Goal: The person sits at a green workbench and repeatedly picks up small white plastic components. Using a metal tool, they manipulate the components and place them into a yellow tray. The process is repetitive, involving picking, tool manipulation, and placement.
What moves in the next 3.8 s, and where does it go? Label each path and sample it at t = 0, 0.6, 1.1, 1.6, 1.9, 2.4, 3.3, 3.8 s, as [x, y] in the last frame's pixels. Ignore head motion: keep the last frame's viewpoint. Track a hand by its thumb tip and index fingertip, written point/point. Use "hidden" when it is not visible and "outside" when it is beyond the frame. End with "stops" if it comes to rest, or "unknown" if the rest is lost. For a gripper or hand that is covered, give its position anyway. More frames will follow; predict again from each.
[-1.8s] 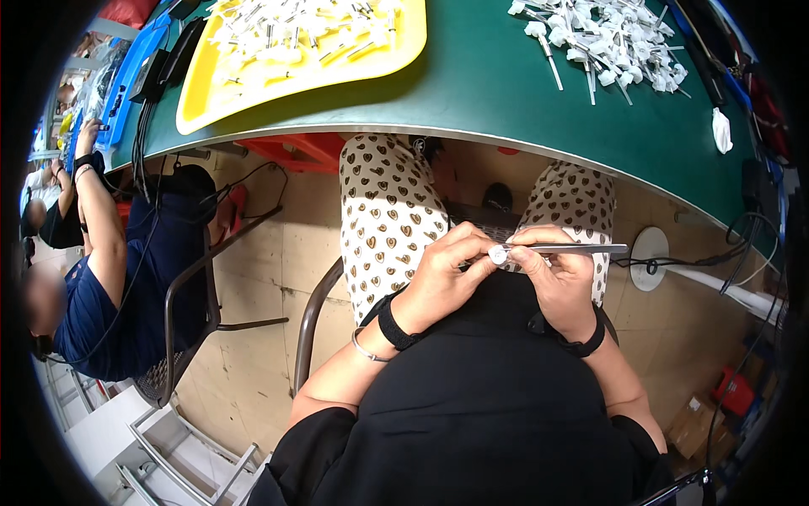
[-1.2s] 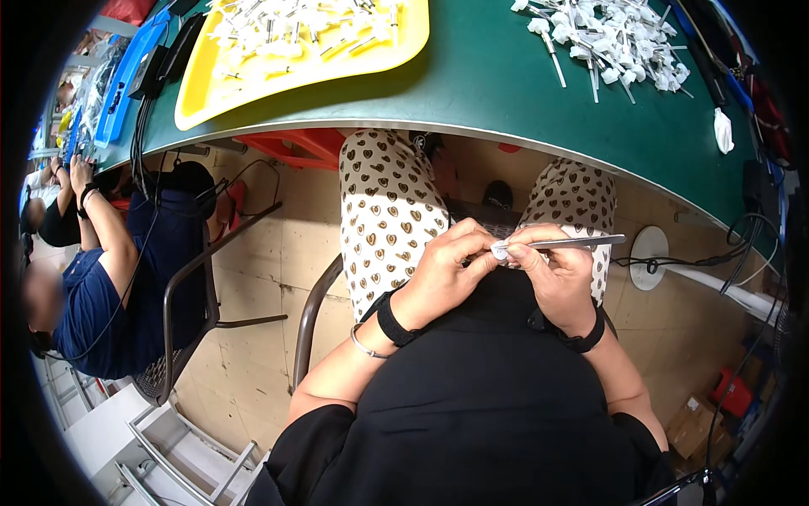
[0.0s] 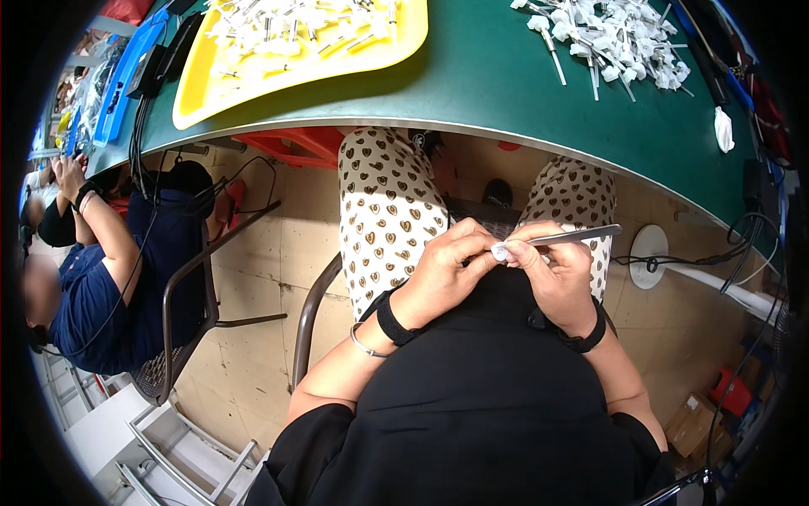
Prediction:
metal tweezers: [562, 237] [560, 249] [564, 239] [567, 235] [569, 234] [569, 233] [574, 239] [584, 239]
white plastic pump component: [499, 252] [497, 250] [500, 253] [499, 251] [499, 251] [499, 251] [497, 244] [456, 191]
left hand: [499, 257]/[501, 248] [498, 257]/[498, 248] [500, 256]/[499, 248] [500, 257]/[499, 249] [500, 256]/[499, 249] [502, 256]/[500, 249] [498, 250]/[500, 243] [464, 198]/[469, 159]
right hand: [511, 243]/[509, 242] [504, 251]/[507, 244] [513, 243]/[510, 242] [516, 241]/[513, 238] [519, 239]/[514, 237] [521, 238]/[516, 236] [525, 243]/[526, 231] [535, 243]/[537, 232]

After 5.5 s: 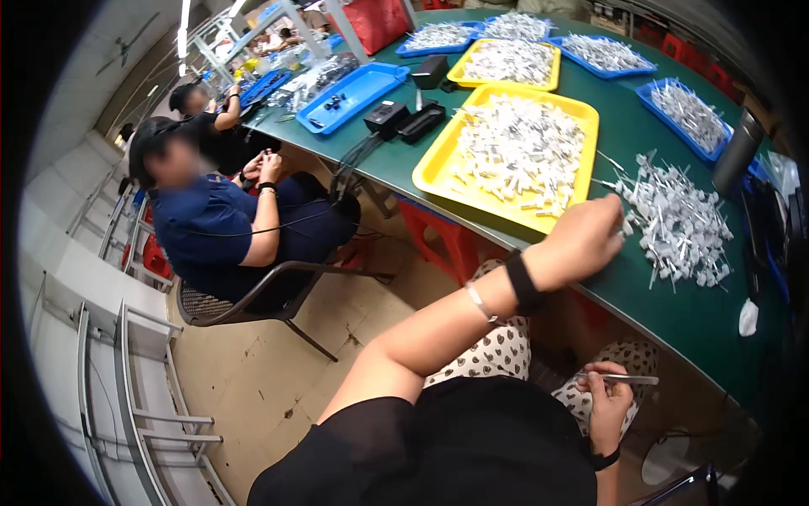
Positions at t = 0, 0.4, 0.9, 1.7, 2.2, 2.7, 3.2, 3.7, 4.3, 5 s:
metal tweezers: [622, 378] [614, 380] [605, 373] stops
white plastic pump component: hidden [560, 350] [554, 366] [554, 366] [554, 368] stops
left hand: [612, 240]/[612, 223] [556, 361]/[565, 341] [549, 373]/[556, 359] [549, 370]/[554, 363] [549, 371]/[554, 365] [549, 370]/[553, 366] [550, 371]/[553, 367] stops
right hand: [591, 374]/[594, 365] [585, 376]/[590, 361] [575, 370]/[580, 357] [568, 365]/[570, 360] [569, 363]/[571, 361] stops

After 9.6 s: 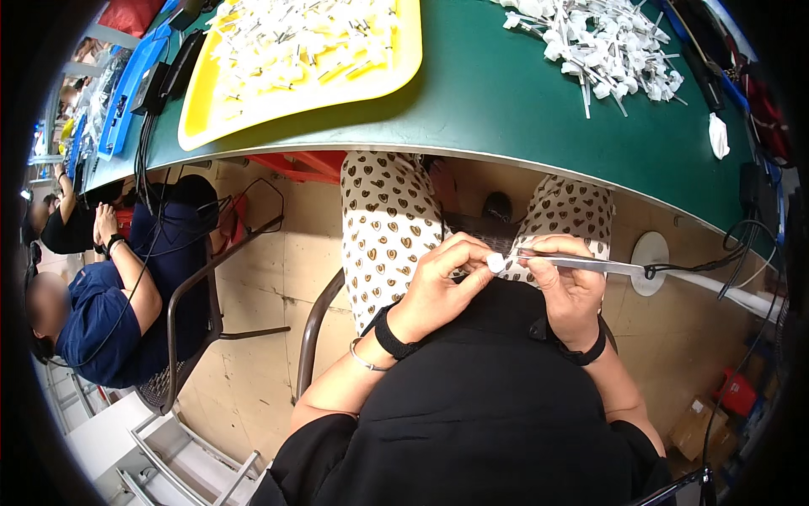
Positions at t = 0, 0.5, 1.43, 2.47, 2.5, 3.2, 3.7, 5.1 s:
metal tweezers: [582, 263] [575, 261] [572, 265] [557, 242] [557, 243] [580, 249] [567, 259] [560, 255]
white plastic pump component: hidden hidden [497, 19] [472, 150] [473, 149] [477, 237] [492, 253] [494, 258]
white plastic pump component: hidden hidden [486, 76] [442, 124] [428, 108] [417, 88] stops
left hand: [494, 270]/[492, 260] [262, 29]/outside [484, 33]/[481, 2] [479, 182]/[456, 132] [479, 179]/[447, 121] [479, 252]/[481, 227] [491, 260]/[491, 251] [491, 264]/[491, 256]
right hand: [528, 262]/[534, 246] [522, 266]/[529, 255] [522, 272]/[528, 263] [509, 259]/[503, 240] [509, 259]/[504, 240] [537, 255]/[538, 232] [516, 260]/[515, 244] [510, 253]/[510, 244]

